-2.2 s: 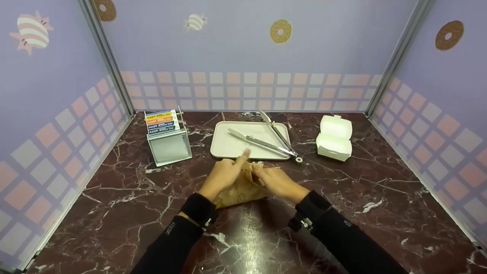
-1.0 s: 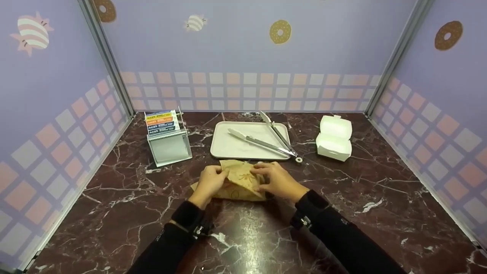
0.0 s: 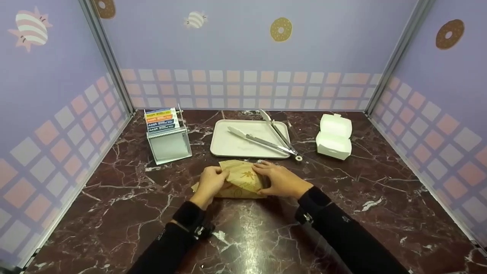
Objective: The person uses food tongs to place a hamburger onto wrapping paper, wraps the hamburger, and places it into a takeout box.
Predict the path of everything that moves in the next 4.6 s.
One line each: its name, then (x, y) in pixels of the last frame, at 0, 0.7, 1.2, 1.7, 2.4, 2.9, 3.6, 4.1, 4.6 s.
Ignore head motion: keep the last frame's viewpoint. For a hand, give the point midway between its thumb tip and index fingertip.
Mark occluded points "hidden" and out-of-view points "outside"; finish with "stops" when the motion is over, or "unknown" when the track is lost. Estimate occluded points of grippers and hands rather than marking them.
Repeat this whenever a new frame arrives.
left hand: (225, 172) (225, 172) (222, 178) (244, 168) (246, 174) (248, 173) (247, 177) (244, 178) (243, 179)
right hand: (252, 177) (248, 175) (247, 179) (248, 178) (254, 181) (266, 186) (268, 187) (274, 189) (269, 186)

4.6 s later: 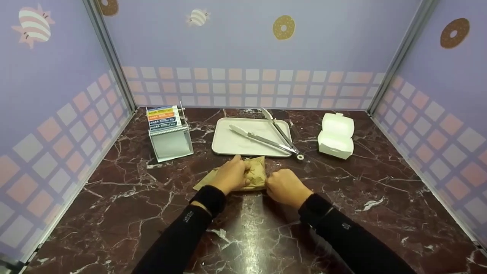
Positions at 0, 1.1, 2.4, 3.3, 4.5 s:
hamburger in brown wrapping paper: (251, 175) (250, 181) (249, 181) (246, 181) (240, 177)
left hand: (244, 178) (252, 174) (241, 172) (245, 169) (209, 160)
right hand: (271, 185) (256, 176) (250, 174) (251, 174) (246, 178)

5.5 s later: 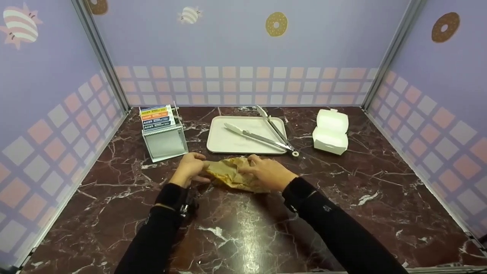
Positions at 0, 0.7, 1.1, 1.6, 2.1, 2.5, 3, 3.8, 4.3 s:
hamburger in brown wrapping paper: (236, 174) (239, 174) (243, 175) (247, 174) (256, 176) stops
left hand: (206, 159) (223, 156) (237, 156) (244, 156) (251, 155) (249, 165) stops
right hand: (241, 176) (240, 175) (240, 175) (247, 167) (250, 156) (250, 156) (250, 158) (257, 166) (263, 172)

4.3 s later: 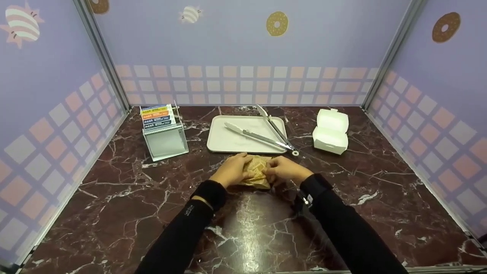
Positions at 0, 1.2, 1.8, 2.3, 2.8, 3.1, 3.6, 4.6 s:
left hand: (251, 162) (236, 154) (236, 156) (235, 158) (232, 159) (232, 176) (230, 169) (233, 170)
right hand: (263, 171) (254, 166) (253, 170) (253, 170) (252, 169) (251, 166) stops

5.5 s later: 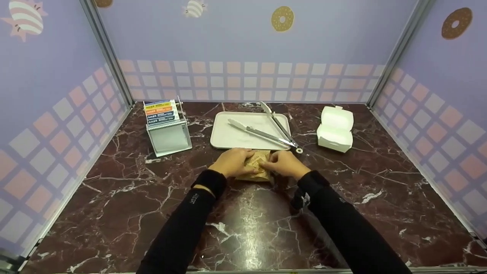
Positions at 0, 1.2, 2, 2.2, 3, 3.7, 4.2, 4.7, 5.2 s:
left hand: (254, 159) (254, 162) (252, 163) (251, 162) (162, 139) (172, 141) (189, 130) (183, 135) (185, 137)
right hand: (263, 162) (265, 164) (251, 161) (251, 162) unknown

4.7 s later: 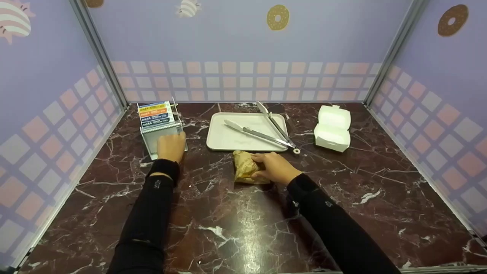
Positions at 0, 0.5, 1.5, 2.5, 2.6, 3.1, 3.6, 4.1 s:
left hand: (178, 137) (180, 139) (178, 133) (157, 143) (154, 143) (156, 143) (157, 145) (158, 149)

